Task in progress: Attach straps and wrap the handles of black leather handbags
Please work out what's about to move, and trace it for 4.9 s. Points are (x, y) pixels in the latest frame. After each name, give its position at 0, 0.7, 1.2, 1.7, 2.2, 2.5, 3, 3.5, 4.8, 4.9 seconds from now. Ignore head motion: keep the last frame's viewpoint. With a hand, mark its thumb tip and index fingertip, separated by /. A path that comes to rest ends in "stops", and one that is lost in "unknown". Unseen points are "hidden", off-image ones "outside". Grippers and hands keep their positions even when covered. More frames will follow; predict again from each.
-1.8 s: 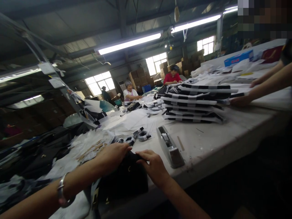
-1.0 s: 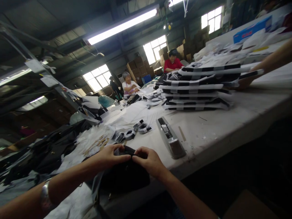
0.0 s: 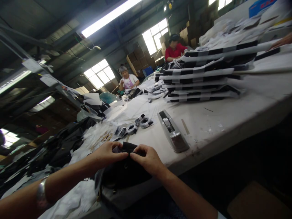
black leather strap: (99, 187) (99, 187) (99, 187) (98, 180) (93, 184) (97, 178) (78, 179) (59, 197) outside outside
translucent plastic strap sleeve: (99, 179) (99, 179) (99, 179) (104, 168) (96, 175) (95, 172) (66, 173) (27, 191) hidden hidden
left hand: (128, 153)/(124, 153) (127, 155)/(125, 154) (128, 155)/(128, 153) (107, 157)/(116, 157) (115, 146)/(118, 144) (87, 175)/(93, 184) (61, 179)/(74, 187) (29, 190)/(70, 183) outside outside
right hand: (131, 154)/(133, 155) (131, 157)/(133, 157) (131, 156)/(134, 156) (122, 159)/(113, 143) (119, 153)/(111, 139) (117, 154)/(112, 140) (98, 142)/(93, 136) (87, 119)/(77, 116) outside outside

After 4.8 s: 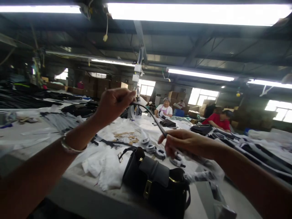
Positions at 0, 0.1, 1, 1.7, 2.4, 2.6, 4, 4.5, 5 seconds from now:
black leather handbag: (155, 184) (155, 184) (154, 178) (152, 179) (156, 181) (156, 183) (160, 184) (160, 185) (163, 184)
black leather strap: (153, 116) (154, 115) (156, 128) (155, 147) (151, 135) (167, 119) (190, 154) (194, 153) (194, 150)
translucent plastic strap sleeve: (196, 158) (192, 146) (187, 170) (198, 171) (208, 172) stops
left hand: (137, 94)/(135, 104) (144, 104)/(140, 112) (124, 148)/(125, 143) (139, 136)/(142, 133) (160, 147)/(160, 145) (165, 153)/(165, 147) (169, 160)/(169, 155) (171, 157)/(168, 158) (170, 159)/(167, 157)
right hand: (165, 135)/(161, 145) (165, 118)/(158, 128) (170, 142)/(167, 143) (165, 159)/(160, 159) (155, 139)/(150, 137) (164, 122)/(158, 125) (181, 147)/(180, 149) (182, 147)/(179, 148) (181, 146)/(177, 147)

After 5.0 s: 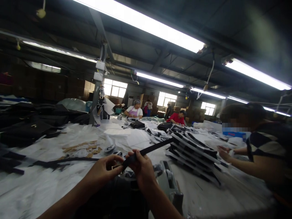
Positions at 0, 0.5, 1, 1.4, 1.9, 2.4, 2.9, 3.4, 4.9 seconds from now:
black leather handbag: (121, 198) (121, 199) (119, 195) (111, 202) (105, 205) (107, 204) (112, 200) (109, 204) (112, 203)
black leather strap: (148, 150) (143, 154) (141, 144) (143, 141) (120, 162) (122, 163) (110, 165) (66, 182) (111, 163)
translucent plastic strap sleeve: (157, 170) (157, 170) (157, 170) (157, 170) (157, 170) (157, 170) (157, 170) hidden (121, 161)
left hand: (126, 166)/(124, 164) (125, 165)/(123, 163) (121, 166)/(121, 162) (115, 172)/(117, 160) (109, 169)/(108, 158) (109, 170)/(109, 160) (104, 170)/(105, 156) unknown
right hand: (137, 149)/(135, 150) (144, 148)/(133, 148) (142, 140)/(130, 139) (162, 134)/(156, 128) (129, 156)/(135, 166) (126, 157)/(133, 167) (103, 181)/(105, 167) (110, 169)/(110, 160) (117, 160)/(115, 156)

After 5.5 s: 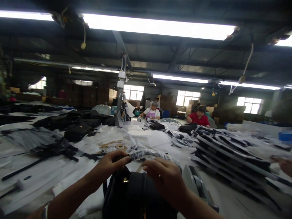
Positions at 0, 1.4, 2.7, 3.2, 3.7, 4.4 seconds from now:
black leather handbag: (139, 196) (141, 195) (144, 194) (141, 198) (138, 199) (144, 192)
black leather strap: (141, 155) (148, 150) (142, 146) (140, 148) (136, 151) (141, 148)
translucent plastic strap sleeve: (153, 156) (164, 151) (162, 147) (162, 148) (159, 150) (165, 136)
left hand: (131, 158)/(128, 162) (130, 158)/(132, 157) (130, 158)/(134, 160) (125, 165)/(128, 153) (124, 160)/(128, 152) (125, 180)/(128, 172)
right hand: (144, 166)/(139, 164) (123, 163)/(120, 159) (127, 162)/(125, 160) (136, 151)/(135, 146) (126, 155)/(126, 150) (149, 132)/(143, 134)

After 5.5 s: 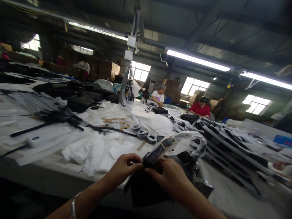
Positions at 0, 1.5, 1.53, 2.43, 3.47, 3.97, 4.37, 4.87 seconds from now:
black leather handbag: (160, 182) (158, 182) (158, 182) (166, 182) (163, 179) (166, 178) (169, 177) (166, 180)
black leather strap: (162, 147) (165, 148) (165, 148) (168, 144) (155, 143) (162, 141) (165, 142) (162, 144)
translucent plastic strap sleeve: (185, 136) (185, 136) (185, 136) (194, 136) (190, 131) (190, 131) (194, 134) (197, 136)
left hand: (144, 166)/(143, 166) (145, 165)/(145, 162) (145, 165)/(145, 162) (156, 158)/(159, 153) (133, 174)/(132, 174) (132, 159)/(134, 155) (165, 150)/(168, 144) (165, 146)/(164, 148)
right hand: (148, 171)/(149, 164) (149, 166)/(146, 160) (149, 167)/(146, 160) (170, 150)/(162, 144) (160, 164)/(156, 159) unknown

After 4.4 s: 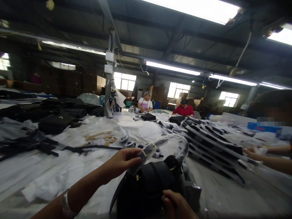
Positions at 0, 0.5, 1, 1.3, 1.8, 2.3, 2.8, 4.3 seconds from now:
black leather handbag: (150, 190) (145, 195) (147, 194) (146, 198) (149, 194) (148, 198) (148, 198) (147, 200)
black leather strap: (148, 151) (145, 154) (141, 156) (138, 164) (144, 157) (137, 165) (134, 170) (146, 136)
translucent plastic strap sleeve: (170, 137) (172, 140) (170, 140) (172, 142) (172, 145) (179, 142) stops
left hand: (144, 160)/(148, 153) (142, 157)/(144, 159) (131, 175)/(132, 165) (134, 171)/(134, 164) (133, 173)/(135, 152) (132, 173)/(131, 156) (129, 185)/(128, 170) (136, 180)/(135, 167)

